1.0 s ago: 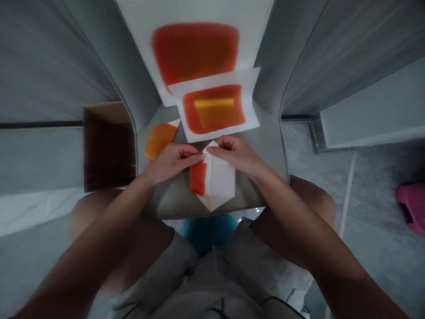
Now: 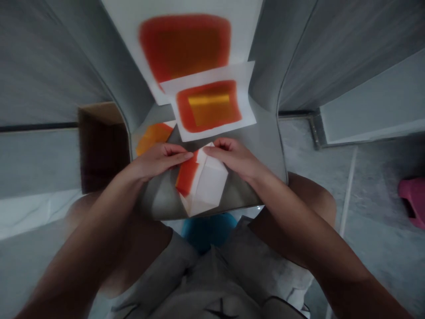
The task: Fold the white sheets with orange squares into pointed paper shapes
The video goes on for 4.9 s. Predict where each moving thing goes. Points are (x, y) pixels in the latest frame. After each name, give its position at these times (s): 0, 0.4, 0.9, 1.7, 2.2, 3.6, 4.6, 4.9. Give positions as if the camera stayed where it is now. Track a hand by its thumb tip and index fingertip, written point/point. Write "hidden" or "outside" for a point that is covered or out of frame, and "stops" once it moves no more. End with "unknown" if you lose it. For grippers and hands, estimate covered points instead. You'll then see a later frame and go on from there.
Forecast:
left hand: (194, 155)/(191, 163) (196, 161)/(195, 165) (202, 158)/(199, 162) (198, 159)/(194, 166) (200, 158)/(198, 163) (201, 153)/(198, 161) (205, 160)/(198, 167) (208, 163)/(190, 170)
right hand: (201, 148)/(212, 154) (200, 147)/(205, 157) (200, 149)/(207, 160) (204, 137)/(207, 160) (199, 151)/(208, 163) (198, 148)/(203, 155) (204, 142)/(209, 149) (202, 145)/(207, 151)

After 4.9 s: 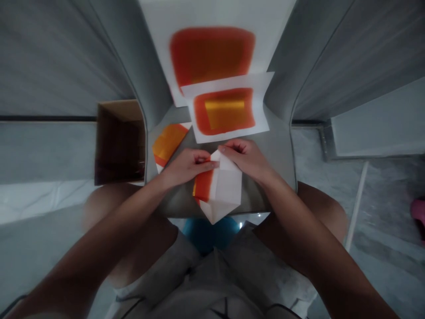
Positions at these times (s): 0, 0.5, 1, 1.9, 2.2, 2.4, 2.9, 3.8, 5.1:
folded white and orange paper: (218, 186) (218, 185) (218, 166) (205, 185) (203, 181) (205, 181) (206, 187) (207, 179) (210, 192)
left hand: (222, 165)/(203, 170) (216, 164)/(210, 173) (205, 152)/(206, 162) (178, 197)/(174, 190) (184, 190)/(184, 179) (187, 201)/(190, 186) (188, 201)/(192, 191) (185, 184)/(187, 179) (200, 213)/(200, 191)
right hand: (217, 147)/(221, 153) (220, 145)/(222, 152) (239, 131)/(235, 135) (226, 193)/(224, 176) (226, 188)/(220, 173) (227, 188)/(222, 177) (229, 198)/(221, 191) (228, 180)/(224, 167) (225, 212)/(228, 189)

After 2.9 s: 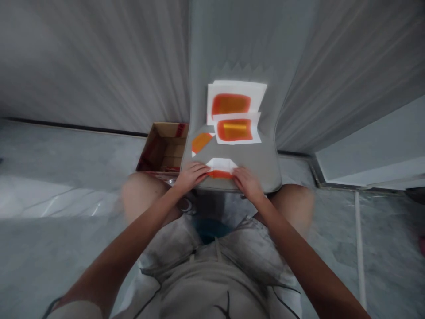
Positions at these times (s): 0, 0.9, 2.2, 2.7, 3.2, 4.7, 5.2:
folded white and orange paper: (220, 168) (221, 164) (222, 171) (220, 171) (217, 171) (237, 131) (238, 130)
left hand: (207, 175)/(210, 171) (207, 164)/(208, 163) (214, 185)/(216, 169) (209, 181)/(213, 169) (212, 184)/(211, 178) (239, 138)/(237, 142) (237, 139)/(236, 145)
right hand: (234, 177)/(229, 174) (234, 165)/(232, 160) (231, 186)/(234, 172) (229, 174)/(234, 171) (230, 180)/(231, 184) (238, 134)/(242, 140) (238, 134)/(240, 141)

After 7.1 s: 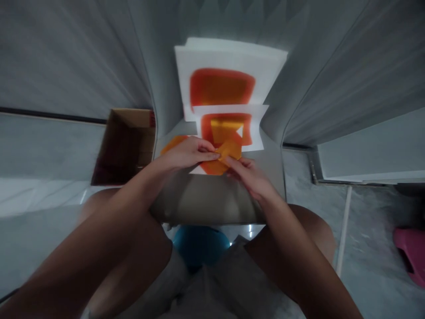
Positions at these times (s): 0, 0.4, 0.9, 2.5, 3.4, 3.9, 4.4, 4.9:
folded white and orange paper: (221, 157) (219, 161) (214, 170) (219, 164) (226, 154) (226, 156) (222, 152) (224, 149)
left hand: (222, 156)/(220, 158) (226, 147)/(226, 151) (230, 144)/(227, 148) (229, 156)/(226, 161) (232, 153)/(231, 155) (231, 153)/(229, 159) (229, 152)/(229, 161) (202, 131)/(204, 138)
right hand: (224, 156)/(223, 165) (224, 158)/(222, 166) (217, 166)/(218, 177) (237, 151)/(236, 163) (238, 156)/(236, 161) (242, 152)/(239, 164) (239, 153)/(234, 163) (238, 158)/(232, 164)

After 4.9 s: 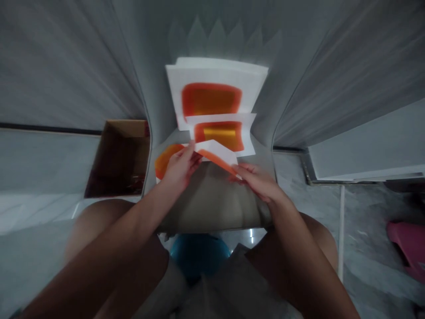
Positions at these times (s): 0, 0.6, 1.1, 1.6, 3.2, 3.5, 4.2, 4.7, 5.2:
folded white and orange paper: (218, 156) (218, 164) (197, 200) (162, 165) (172, 163) stops
white sheet with orange and gold square: (220, 136) (220, 136) (220, 136) (220, 136) (219, 139) (223, 154) (215, 188) (212, 201) (211, 195)
left hand: (195, 140)/(197, 147) (195, 143)/(195, 142) (179, 210)/(182, 205) (148, 175)/(154, 175) (188, 211)/(191, 203) (188, 212)/(191, 203) (192, 210)/(190, 193) (188, 213)/(193, 213) (186, 201)/(180, 184)
right hand: (230, 164)/(225, 170) (232, 176)/(228, 179) (215, 200)/(212, 198) (250, 221)/(237, 216) (241, 131)/(244, 133) (252, 157)/(253, 158) (217, 232)/(210, 227) (239, 233)/(235, 212) (237, 193)/(235, 199)

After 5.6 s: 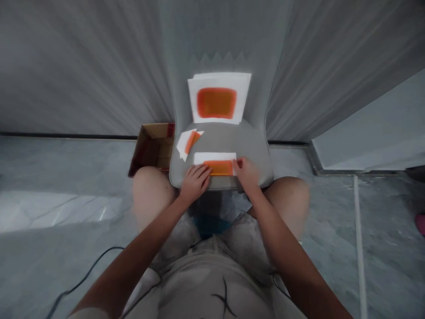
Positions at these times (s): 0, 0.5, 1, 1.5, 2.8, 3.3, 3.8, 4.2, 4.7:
left hand: (208, 177)/(213, 169) (208, 176)/(212, 168) (208, 175)/(213, 168) (207, 175)/(212, 166) (208, 174)/(209, 163) (207, 174)/(207, 161) (207, 174)/(207, 161) (207, 174)/(206, 159) (201, 173)/(199, 160)
right hand: (234, 160)/(236, 163) (220, 171)/(223, 162) (221, 171)/(225, 163) (222, 171)/(225, 163) (224, 169)/(225, 162) (224, 169)/(225, 160) (225, 169)/(225, 160) (225, 169)/(225, 160) (239, 169)/(245, 159)

